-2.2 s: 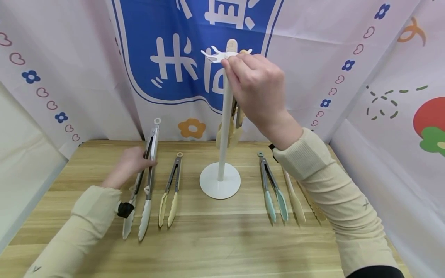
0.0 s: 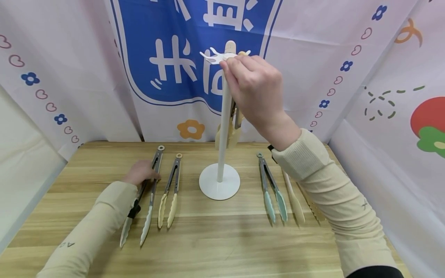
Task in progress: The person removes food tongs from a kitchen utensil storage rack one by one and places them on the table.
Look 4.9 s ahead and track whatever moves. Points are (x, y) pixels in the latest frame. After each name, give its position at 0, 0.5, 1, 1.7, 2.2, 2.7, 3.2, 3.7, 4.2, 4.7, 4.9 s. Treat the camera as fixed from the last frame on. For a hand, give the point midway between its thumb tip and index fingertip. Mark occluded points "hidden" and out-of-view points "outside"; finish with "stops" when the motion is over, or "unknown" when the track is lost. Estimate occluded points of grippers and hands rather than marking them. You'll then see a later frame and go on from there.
long steel tongs with white tips: (146, 192) (151, 156) stops
left hand: (151, 177) (158, 167) (172, 154) (184, 133) (187, 127) (194, 125) (199, 123) (202, 122) (205, 114) (211, 107) (212, 105)
right hand: (219, 65) (218, 66) (219, 66) (218, 64) (221, 64) (225, 65) (225, 65) (224, 64) (225, 64) (232, 63) (233, 63)

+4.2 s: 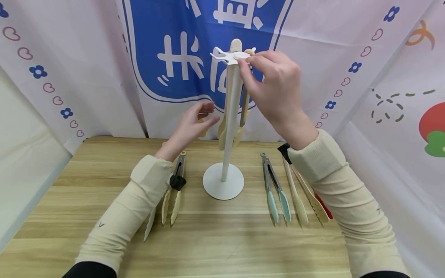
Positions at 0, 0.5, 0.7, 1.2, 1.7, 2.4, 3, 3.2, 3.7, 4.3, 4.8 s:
beige plastic tongs: (227, 95) (227, 95) (227, 95) (226, 95) (226, 96) (224, 96) (222, 93) (221, 92) (218, 90) (212, 86) (206, 91)
left hand: (211, 112) (218, 105) (219, 103) (219, 102) (219, 103) (218, 104) (216, 102) (215, 101) (211, 98) (206, 95) (202, 100)
right hand: (237, 62) (243, 61) (244, 61) (246, 60) stops

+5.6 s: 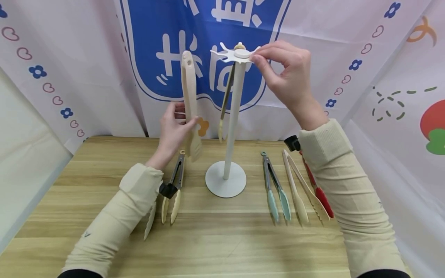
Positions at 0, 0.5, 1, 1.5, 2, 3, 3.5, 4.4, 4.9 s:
beige plastic tongs: (191, 105) (179, 110) (167, 114) (155, 120) (144, 131) (126, 154) (121, 167) (123, 180) (126, 182)
left hand: (187, 111) (175, 115) (162, 117) (150, 122) (140, 129) (123, 147) (121, 160) (123, 174) (126, 177)

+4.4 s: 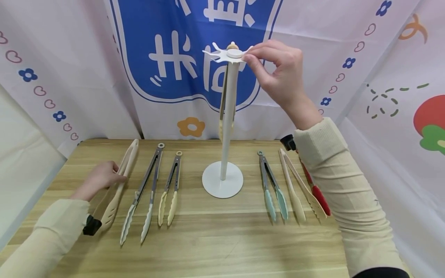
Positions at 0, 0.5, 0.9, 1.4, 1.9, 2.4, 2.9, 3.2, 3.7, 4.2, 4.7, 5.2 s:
left hand: (118, 177) (121, 181) (123, 181) (123, 181) (127, 173) (154, 151) (179, 136) (189, 128) (202, 114) (209, 108) (214, 108) (218, 109)
right hand: (239, 57) (239, 57) (239, 57) (239, 57) (239, 57) (239, 57) (243, 58) (244, 59) (248, 56) (254, 53) (257, 52) (258, 52)

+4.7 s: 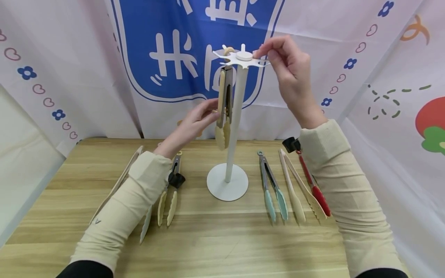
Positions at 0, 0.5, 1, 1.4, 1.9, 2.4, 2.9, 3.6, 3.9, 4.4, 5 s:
steel tongs with yellow grips and tips: (225, 102) (225, 103) (225, 103) (222, 104) (221, 104) (219, 103) (217, 100) (213, 95) (210, 96) (197, 101) (182, 109)
left hand: (215, 107) (219, 108) (219, 110) (218, 113) (216, 115) (215, 113) (214, 110) (210, 107) (208, 106) (195, 109) (179, 116)
right hand: (259, 51) (261, 51) (263, 60) (262, 61) (260, 60) (258, 60) stops

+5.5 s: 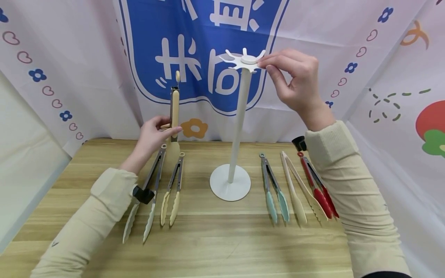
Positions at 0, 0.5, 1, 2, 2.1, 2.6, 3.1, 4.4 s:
steel tongs with yellow grips and tips: (175, 118) (166, 126) (158, 128) (133, 136) (131, 137) (117, 143) (108, 152) (103, 172)
left hand: (170, 123) (162, 128) (154, 131) (129, 135) (127, 136) (116, 141) (108, 148) (105, 173)

